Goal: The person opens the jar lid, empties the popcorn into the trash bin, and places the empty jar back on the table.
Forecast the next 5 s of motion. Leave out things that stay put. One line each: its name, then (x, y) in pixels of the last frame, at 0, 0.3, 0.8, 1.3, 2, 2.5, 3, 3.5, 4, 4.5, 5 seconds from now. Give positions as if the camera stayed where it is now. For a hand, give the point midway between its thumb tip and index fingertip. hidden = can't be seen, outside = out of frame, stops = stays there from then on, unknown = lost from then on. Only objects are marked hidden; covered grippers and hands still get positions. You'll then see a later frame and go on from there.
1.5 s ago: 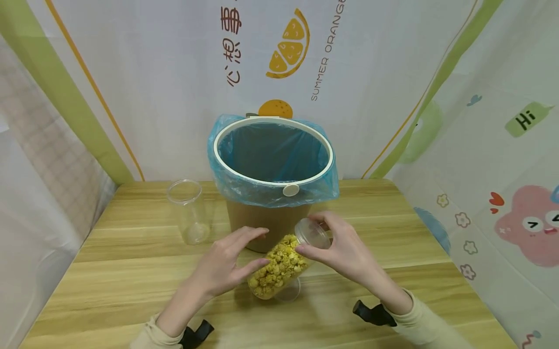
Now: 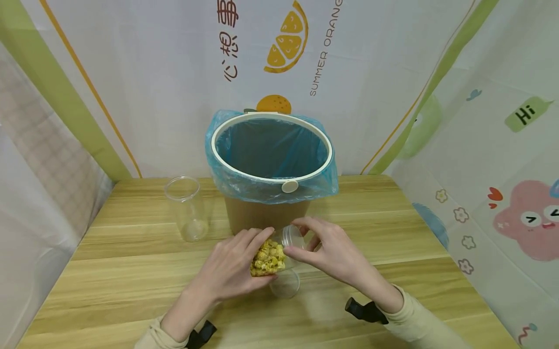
clear screw-on jar lid: (294, 241) (294, 243) (293, 247) (296, 247) (295, 250) (296, 249) (295, 249) (296, 247) (296, 247) (295, 245) (318, 244)
right hand: (283, 239) (281, 242) (284, 246) (288, 241) (287, 253) (289, 235) (286, 250) (289, 235) (286, 244) (292, 246) (305, 244)

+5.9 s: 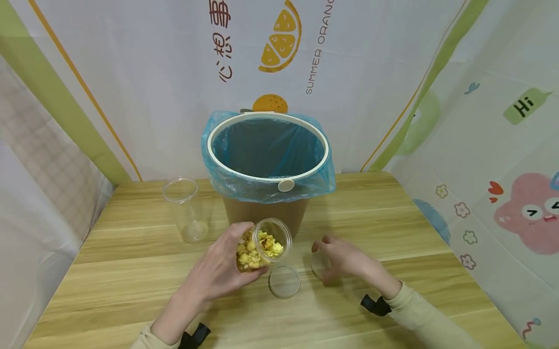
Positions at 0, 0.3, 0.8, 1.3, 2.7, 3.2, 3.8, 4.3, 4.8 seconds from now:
clear plastic jar: (255, 249) (245, 240) (226, 226) (211, 213) (188, 151) (191, 140) (203, 122) (214, 115) (220, 118)
yellow popcorn: (255, 251) (245, 243) (225, 229) (210, 218) (187, 155) (192, 144) (207, 126) (221, 119) (231, 123)
left hand: (253, 250) (244, 243) (224, 228) (212, 214) (191, 150) (197, 139) (213, 119) (226, 114) (233, 119)
right hand: (317, 267) (319, 269) (316, 252) (335, 211) (327, 151) (325, 157) stops

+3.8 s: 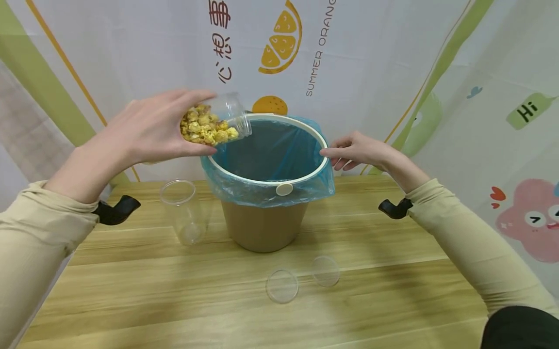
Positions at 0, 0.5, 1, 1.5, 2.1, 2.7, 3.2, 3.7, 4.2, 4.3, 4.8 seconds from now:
clear plastic jar: (201, 123) (212, 116) (218, 119) (219, 116) (219, 114) (219, 110) (218, 109) (218, 104) (219, 102) stops
yellow popcorn: (204, 127) (219, 120) (230, 125) (236, 126) (236, 128) (236, 127) (237, 128) (245, 131) stops
left hand: (211, 120) (225, 115) (232, 120) (234, 122) (234, 122) (234, 121) (234, 123) (234, 124) (233, 120) (234, 118) (241, 111)

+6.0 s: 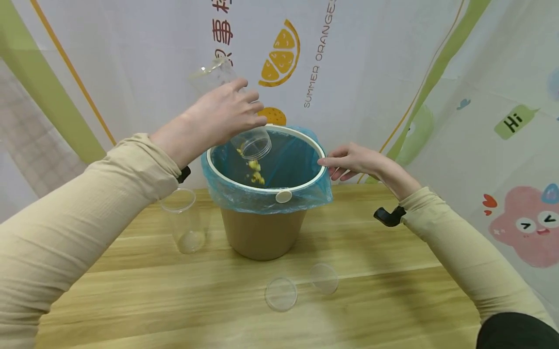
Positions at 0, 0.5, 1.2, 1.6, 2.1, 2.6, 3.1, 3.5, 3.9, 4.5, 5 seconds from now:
clear plastic jar: (232, 110) (239, 113) (246, 109) (241, 107) (222, 109) (205, 105) (178, 120) (170, 149) (173, 182) (188, 227) (203, 243)
left hand: (240, 122) (241, 125) (245, 119) (242, 122) (233, 112) (216, 107) (178, 119) (166, 146) (174, 186) (188, 227) (202, 243)

